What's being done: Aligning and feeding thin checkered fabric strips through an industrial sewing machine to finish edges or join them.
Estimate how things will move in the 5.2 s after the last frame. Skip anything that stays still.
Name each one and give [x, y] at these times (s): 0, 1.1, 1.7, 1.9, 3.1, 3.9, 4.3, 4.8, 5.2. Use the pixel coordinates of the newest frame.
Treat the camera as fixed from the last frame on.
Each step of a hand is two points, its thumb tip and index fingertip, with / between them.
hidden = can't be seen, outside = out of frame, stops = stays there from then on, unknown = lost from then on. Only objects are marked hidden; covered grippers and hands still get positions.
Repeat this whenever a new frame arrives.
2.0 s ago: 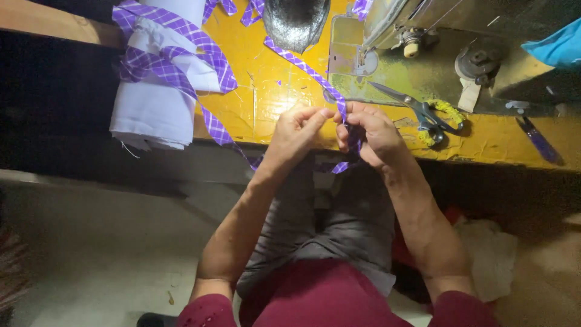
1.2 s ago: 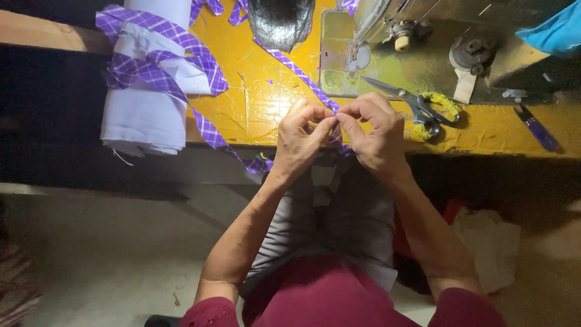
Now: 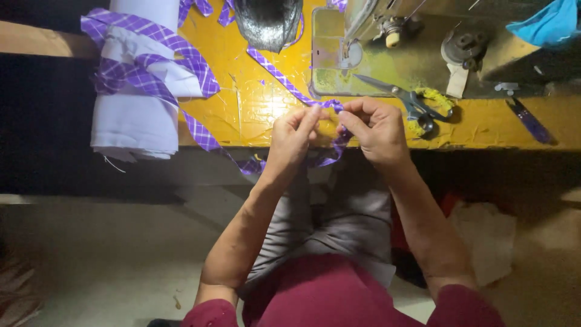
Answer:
scissors with yellow-wrapped handles: [410, 100] [410, 100] [410, 100] [410, 100] [410, 100] [388, 109] [371, 155] stops
left hand: [324, 101]/[337, 112] [319, 105]/[340, 128] [339, 108]/[341, 114] [346, 111]/[343, 118] [338, 122]/[340, 122] [333, 121]/[337, 119] [332, 119]/[338, 116] stops
right hand: [338, 114]/[337, 110] [356, 111]/[352, 108] [360, 131]/[353, 118] [360, 132]/[352, 119] [356, 98]/[356, 104] [374, 110]/[377, 116] [350, 132]/[355, 147] [347, 128]/[351, 147] [347, 128]/[351, 146]

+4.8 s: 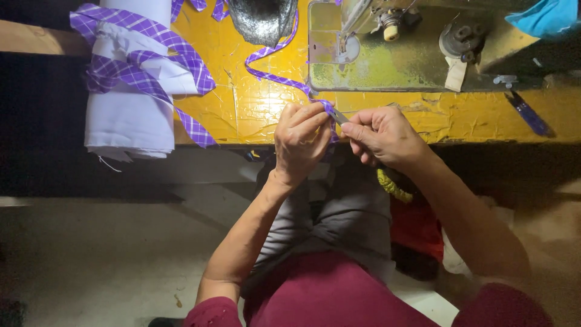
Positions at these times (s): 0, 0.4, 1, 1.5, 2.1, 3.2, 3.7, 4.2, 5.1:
thin purple checkered fabric strip: [327, 105] [327, 105] [327, 100] [342, 88] [347, 102] [359, 72] [353, 80] [347, 78] [347, 54]
scissors with yellow-wrapped handles: [367, 151] [366, 151] [449, 100] [439, 95] stops
left hand: [330, 117]/[335, 115] [331, 118]/[337, 116] [327, 111]/[330, 103] [339, 89]/[339, 85] [327, 76]/[326, 75] [335, 47]/[327, 50] [340, 84]/[331, 87] [321, 58]/[330, 47] [324, 54]/[341, 29]
right hand: [343, 126]/[348, 145] [343, 126]/[347, 144] [393, 84]/[395, 81] [336, 109]/[335, 119] [361, 123]/[371, 105] [371, 66]/[365, 55] [381, 72]/[379, 65] [362, 88]/[356, 87] [356, 86]/[352, 69]

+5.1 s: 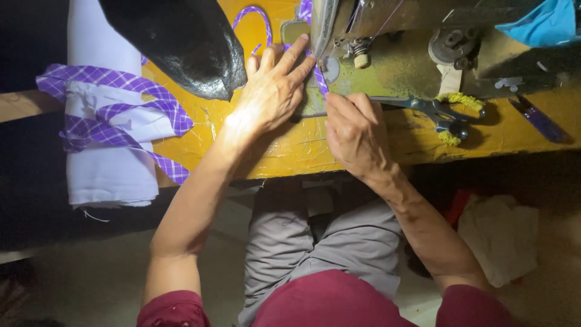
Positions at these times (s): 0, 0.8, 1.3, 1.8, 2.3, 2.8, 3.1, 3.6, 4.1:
thin purple checkered fabric strip: [320, 82] [319, 76] [319, 78] [320, 76] [324, 96] [323, 94] [323, 91] [323, 86] [321, 83]
left hand: [297, 83]/[313, 54] [297, 70]/[318, 44] [297, 71]/[317, 45] [297, 65]/[311, 36] [301, 101]/[312, 93] [307, 106]/[323, 96] [302, 101]/[321, 88] [303, 97]/[324, 88] [298, 90]/[321, 76]
right hand: [332, 116]/[326, 99] [318, 112]/[317, 95] [318, 112]/[318, 95] [318, 104]/[317, 90] [337, 132]/[338, 124] [345, 135]/[334, 112] [344, 141]/[333, 114] [340, 139]/[330, 115] [336, 128]/[327, 101]

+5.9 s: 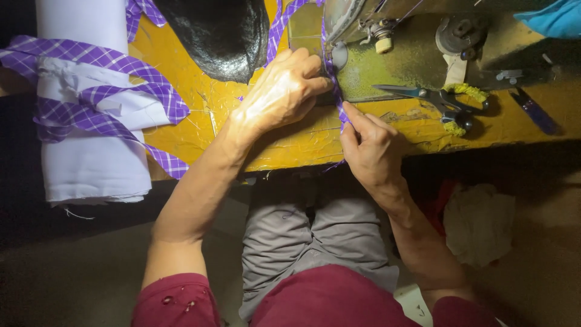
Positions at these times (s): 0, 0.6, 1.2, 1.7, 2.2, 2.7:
thin purple checkered fabric strip: [334, 82] [334, 79] [332, 73] [331, 71] [333, 76] [341, 77]
left hand: [312, 82]/[320, 87] [310, 85]/[317, 81] [311, 81]/[333, 75] [304, 59]/[308, 62] [286, 46]/[274, 43] [310, 62]/[308, 70]
right hand: [353, 122]/[345, 104] [353, 127]/[341, 102] [348, 122]/[337, 100] [344, 108]/[334, 80] [343, 98]/[340, 67] [350, 89]/[349, 87]

